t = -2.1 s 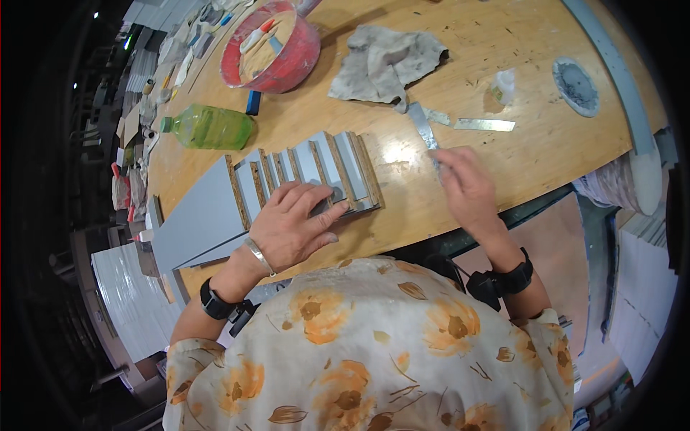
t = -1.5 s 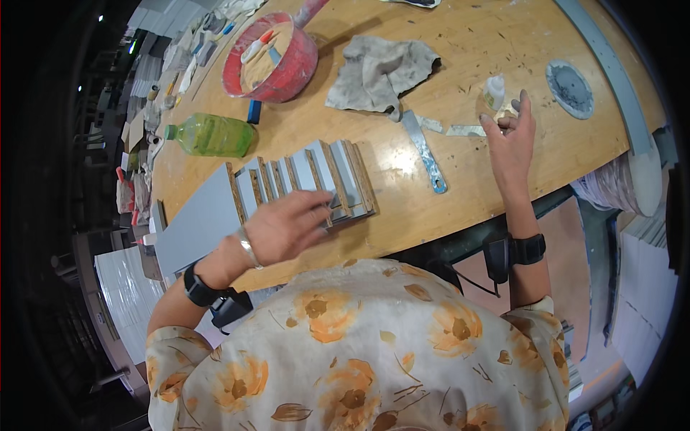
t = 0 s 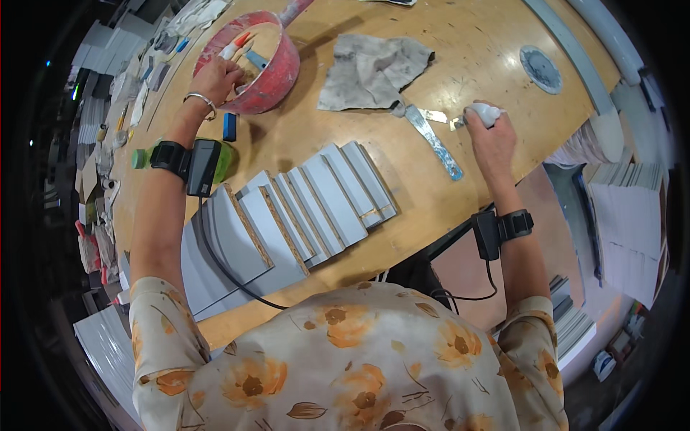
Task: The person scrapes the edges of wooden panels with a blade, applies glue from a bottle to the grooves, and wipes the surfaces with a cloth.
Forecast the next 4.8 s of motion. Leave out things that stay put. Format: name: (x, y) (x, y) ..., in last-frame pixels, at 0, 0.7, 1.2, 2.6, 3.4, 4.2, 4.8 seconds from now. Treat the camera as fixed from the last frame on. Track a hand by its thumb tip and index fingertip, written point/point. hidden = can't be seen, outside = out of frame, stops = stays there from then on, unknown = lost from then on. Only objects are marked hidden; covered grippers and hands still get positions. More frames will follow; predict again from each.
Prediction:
small white glue bottle: (484, 114) (486, 117) (434, 217) (423, 219) (420, 221) (456, 212) (473, 209)
left hand: (240, 72)/(236, 72) (229, 67)/(224, 67) (366, 173)/(359, 169) (365, 186)/(361, 178) (369, 202)/(368, 194) (362, 211)/(373, 209) (346, 202)/(400, 190)
right hand: (468, 110)/(477, 106) (464, 116)/(474, 112) (427, 229)/(430, 204) (419, 229)/(422, 209) (417, 231)/(420, 211) (447, 221)/(456, 202) (464, 216)/(472, 198)

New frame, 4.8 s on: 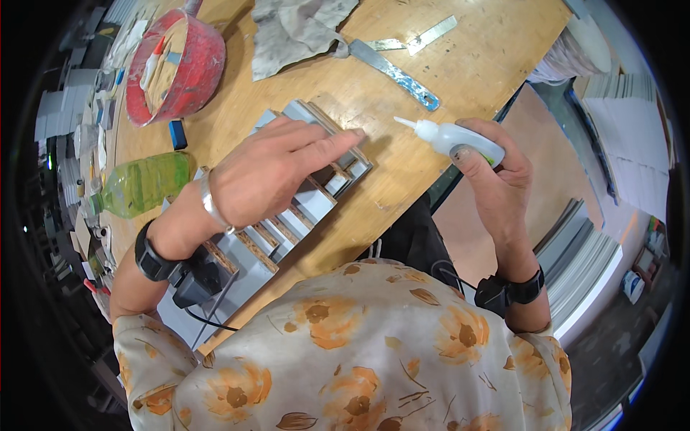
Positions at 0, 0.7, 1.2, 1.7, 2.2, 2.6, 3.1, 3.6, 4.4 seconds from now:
small white glue bottle: (461, 141) (471, 147) (367, 143) (345, 153) (340, 157) (358, 142) (369, 153) (394, 146) (414, 175)
left hand: (303, 172)/(359, 140) (298, 204)/(352, 150) (316, 241)/(342, 207) (324, 252)/(334, 216) (327, 254)/(334, 217) (321, 257)/(333, 217) (321, 258)/(333, 219) (316, 246)/(323, 197) (240, 197)/(234, 147)
right hand: (453, 152)/(457, 128) (464, 156)/(468, 135) (372, 146)/(360, 140) (347, 156)/(346, 145) (342, 163)/(345, 154) (360, 149)/(359, 145) (370, 159)/(369, 153) (396, 156)/(396, 145) (415, 188)/(411, 163)

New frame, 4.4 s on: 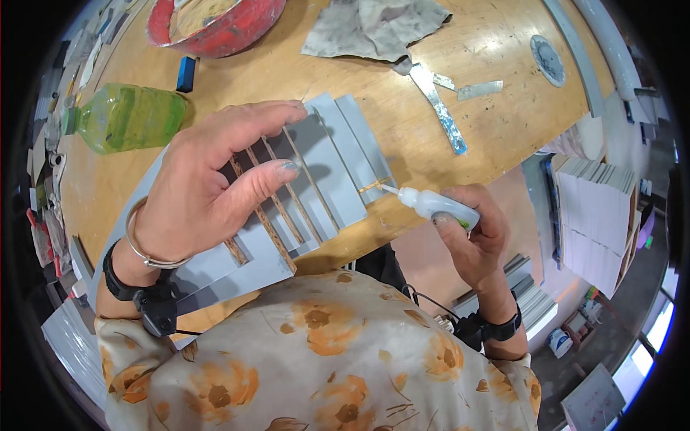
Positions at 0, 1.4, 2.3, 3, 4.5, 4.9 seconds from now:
small white glue bottle: (440, 208) (451, 202) (436, 204) (503, 161) (513, 87) (530, 93)
left hand: (286, 176)/(294, 116) (290, 182)/(294, 132) (293, 180)/(298, 132) (283, 176)/(287, 129) (234, 124)/(236, 96) (241, 128)/(239, 95)
right hand: (436, 219)/(443, 197) (447, 215)/(453, 197) (431, 218)/(439, 195) (489, 177)/(484, 157) (496, 89)/(508, 88) (512, 93)/(522, 90)

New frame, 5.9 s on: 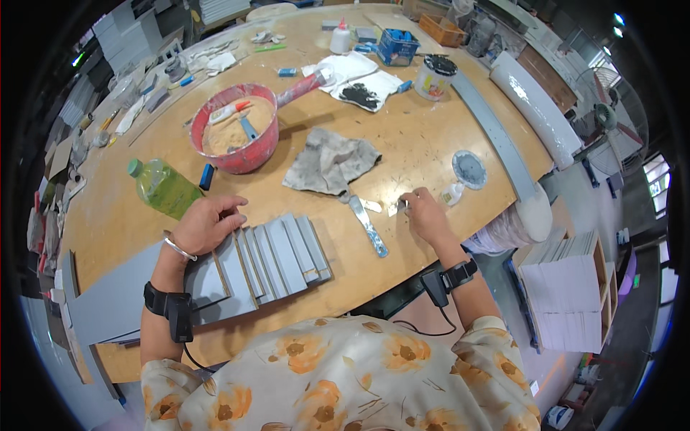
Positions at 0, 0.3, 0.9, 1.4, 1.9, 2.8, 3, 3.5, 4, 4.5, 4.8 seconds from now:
stained steel blade: (371, 205) (371, 205) (371, 206) (373, 213) (375, 222) (313, 255) (309, 260) (306, 266) (369, 232) (325, 245) (315, 241)
left hand: (240, 220)/(241, 205) (237, 218)/(239, 204) (256, 218)/(254, 203) (268, 206)/(265, 189) (256, 215)/(257, 198) (240, 212)/(241, 198) stops
right hand: (409, 209)/(406, 200) (407, 203)/(409, 196) (384, 207)/(385, 200) (403, 186)/(403, 184) (396, 217)/(402, 210) (333, 255)/(322, 249) (327, 259)/(315, 251) (323, 265)/(313, 257) (376, 231)/(369, 221) (335, 245)/(325, 233) (332, 246)/(317, 226)

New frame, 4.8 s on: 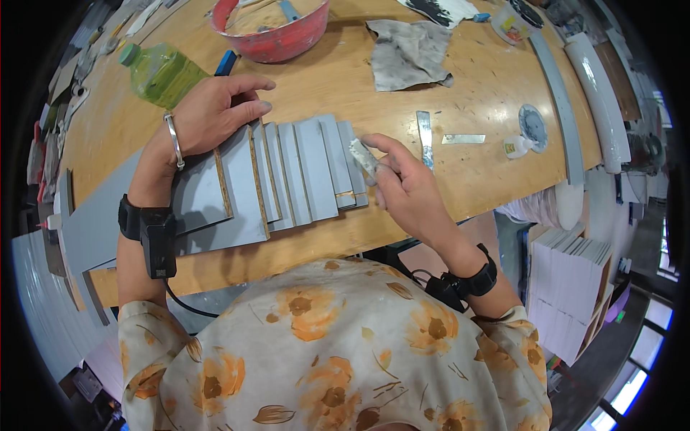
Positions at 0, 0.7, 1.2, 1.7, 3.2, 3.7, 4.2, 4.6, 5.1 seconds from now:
steel blade with slanted tip: (464, 139) (459, 139) (454, 146) (374, 178) (391, 153) (415, 184) (380, 176) (364, 181) (351, 187)
stained steel blade: (365, 159) (401, 160) stops
right hand: (380, 169)/(365, 140) (468, 147)/(463, 128) (460, 152)/(466, 146) (384, 182)/(378, 172) (403, 164)/(384, 155) (414, 192)/(401, 177) (393, 175)/(383, 170) (376, 176)/(354, 174) (361, 180)/(346, 179)

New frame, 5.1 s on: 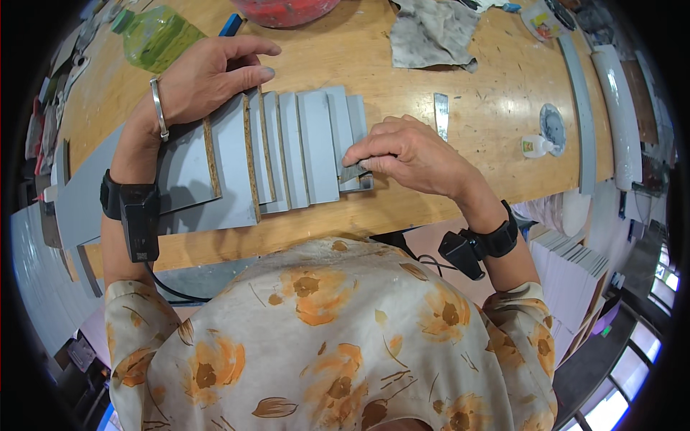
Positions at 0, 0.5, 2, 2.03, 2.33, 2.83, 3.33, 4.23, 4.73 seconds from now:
steel blade with slanted tip: (357, 170) (357, 170) (400, 151) (395, 156) (378, 170) (378, 177) (375, 187) (371, 182) (375, 166)
left hand: (267, 74)/(273, 54) (268, 75)/(273, 53) (262, 77)/(273, 52) (263, 78)/(273, 53) (257, 77)/(265, 53) (253, 77)/(262, 54) (273, 68)/(275, 49) (283, 66)/(284, 45) (323, 145)/(340, 107)
right hand: (368, 162)/(352, 159) (369, 164)/(354, 163) (412, 155)/(397, 145) (416, 153)/(400, 141) (388, 174)/(378, 144) (383, 190)/(372, 178) (374, 190)/(372, 171) (379, 214)/(386, 190) (371, 189)/(366, 170)

